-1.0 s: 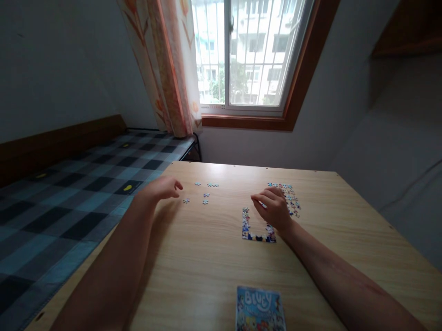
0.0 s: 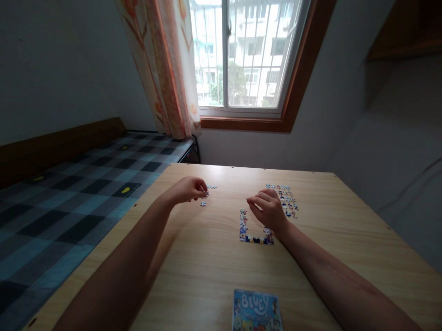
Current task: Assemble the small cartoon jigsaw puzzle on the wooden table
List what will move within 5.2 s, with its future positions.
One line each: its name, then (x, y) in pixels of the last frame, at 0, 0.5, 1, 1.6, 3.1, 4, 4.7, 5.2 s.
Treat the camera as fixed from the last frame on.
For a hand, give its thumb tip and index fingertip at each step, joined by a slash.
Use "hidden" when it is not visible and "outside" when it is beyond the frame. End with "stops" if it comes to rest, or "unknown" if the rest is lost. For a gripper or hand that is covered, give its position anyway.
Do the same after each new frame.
small blue patterned jigsaw piece: (206, 194) (240, 203) (242, 204) (242, 210) stops
small blue and pink jigsaw piece: (204, 196) (204, 196) (204, 196) (204, 196) (204, 196) (205, 197) (241, 200) (242, 201)
left hand: (208, 197)/(207, 195) (243, 202)/(237, 202) (238, 203)/(237, 204) (241, 214)/(239, 213) (241, 210)/(241, 210) (201, 198)/(203, 199) (239, 203)/(239, 202) (242, 203)/(239, 199)

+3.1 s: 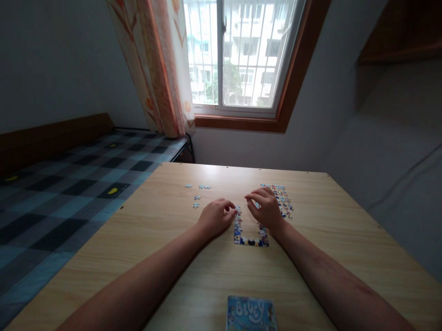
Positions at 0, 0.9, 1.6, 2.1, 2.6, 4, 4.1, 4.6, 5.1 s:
small blue and pink jigsaw piece: (197, 198) (198, 198) (235, 201) (237, 202) stops
left hand: (235, 211)/(235, 212) (194, 199)/(196, 200) (233, 204)/(234, 203) (237, 204)/(234, 201) (229, 201)/(230, 204) (236, 211)/(236, 207) (236, 211)/(236, 207) (236, 210)/(235, 208) (233, 206)/(229, 215)
right hand: (248, 198)/(245, 199) (249, 199)/(245, 201) (240, 203)/(236, 203) (239, 204)/(238, 206) (241, 201)/(242, 205) (242, 205)/(240, 208) (242, 206)/(240, 209) (241, 203)/(239, 206) (245, 198)/(243, 200)

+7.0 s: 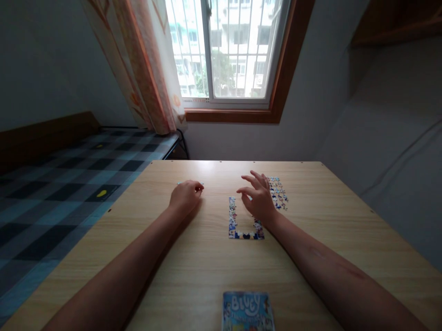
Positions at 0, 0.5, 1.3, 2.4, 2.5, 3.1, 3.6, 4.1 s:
small light blue jigsaw piece: (202, 187) (229, 199) (240, 189) (234, 191) (233, 190) (231, 194) stops
left hand: (201, 188)/(204, 188) (231, 197)/(228, 194) (230, 201)/(231, 199) (231, 205)/(231, 202) stops
right hand: (244, 190)/(238, 193) (231, 203)/(231, 204) (240, 188)/(238, 186) (238, 190)/(233, 190) (238, 189)/(233, 190) (237, 193)/(231, 193) (234, 194)/(229, 194) (232, 194)/(230, 192)

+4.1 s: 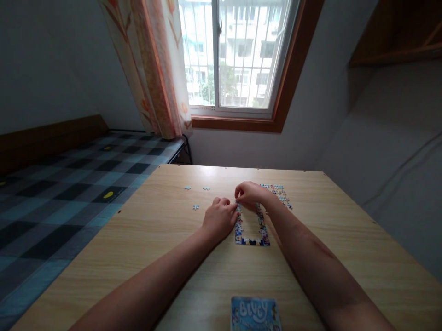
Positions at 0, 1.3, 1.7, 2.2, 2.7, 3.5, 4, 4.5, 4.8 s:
small light blue jigsaw piece: (207, 189) (211, 192) (216, 197) (229, 193) (229, 197) (252, 195) (244, 198) (242, 201) (242, 201)
left hand: (237, 213)/(237, 209) (210, 195)/(210, 194) (214, 197)/(213, 198) (228, 196)/(226, 194) (230, 197)/(229, 196) (229, 200)/(233, 197) (237, 202)/(237, 199) (237, 203)/(237, 203) (237, 203)/(238, 203)
right hand: (237, 201)/(236, 199) (245, 188)/(242, 186) (242, 191)/(239, 190) (235, 192)/(230, 195) (234, 196)/(229, 197) (252, 195)/(249, 196) (247, 198)/(244, 200) (243, 201)/(241, 204) (244, 201)/(241, 204)

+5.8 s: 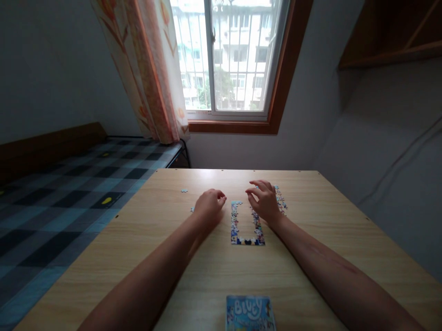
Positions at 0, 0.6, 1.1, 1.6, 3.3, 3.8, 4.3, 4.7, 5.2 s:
small light blue jigsaw piece: (184, 191) (184, 191) (185, 192) (189, 196) (208, 204) stops
small blue and white jigsaw piece: (192, 210) (192, 210) (192, 210) (192, 210) hidden (199, 208) (226, 202) (231, 204) (235, 202)
left hand: (223, 198)/(224, 200) (173, 184)/(174, 182) (183, 191)/(184, 191) (186, 196)/(188, 196) unknown
right hand: (249, 192)/(246, 193) (251, 192)/(248, 192) (251, 191)/(248, 192) (251, 191)/(248, 192) (251, 191)/(247, 192) (250, 192)/(246, 193) (244, 197)/(240, 198) (235, 208)/(230, 209) (236, 204)/(233, 205)

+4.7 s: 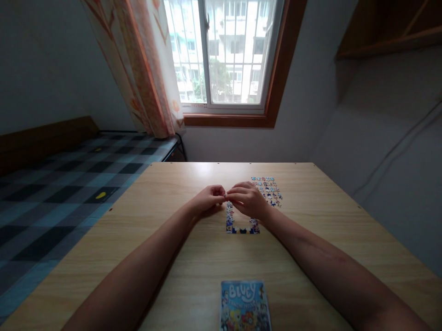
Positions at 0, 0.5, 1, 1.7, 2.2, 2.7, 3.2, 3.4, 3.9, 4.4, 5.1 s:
small light blue jigsaw piece: (204, 197) (204, 197) (204, 197) (204, 197) (204, 197) (204, 197) (205, 195) (205, 195) (206, 181) (243, 185) (245, 192)
small blue and white jigsaw piece: (226, 196) (229, 194) (242, 187) (239, 194) (240, 194) (240, 194) (240, 194) (240, 194) (240, 194) (240, 194) hidden
left hand: (230, 200)/(224, 198) (231, 196)/(226, 194) (226, 193)/(229, 193) (231, 199)/(234, 197) (225, 190)/(227, 181) (199, 191)/(199, 192) unknown
right hand: (230, 200)/(224, 201) (231, 195)/(228, 197) (242, 187)/(241, 189) (241, 195)/(238, 197) (249, 180)/(245, 180) (254, 178)/(251, 178) (253, 181)/(250, 181) (255, 181)/(252, 181) (260, 189)/(254, 188) (258, 192)/(252, 190) (253, 195)/(249, 195)

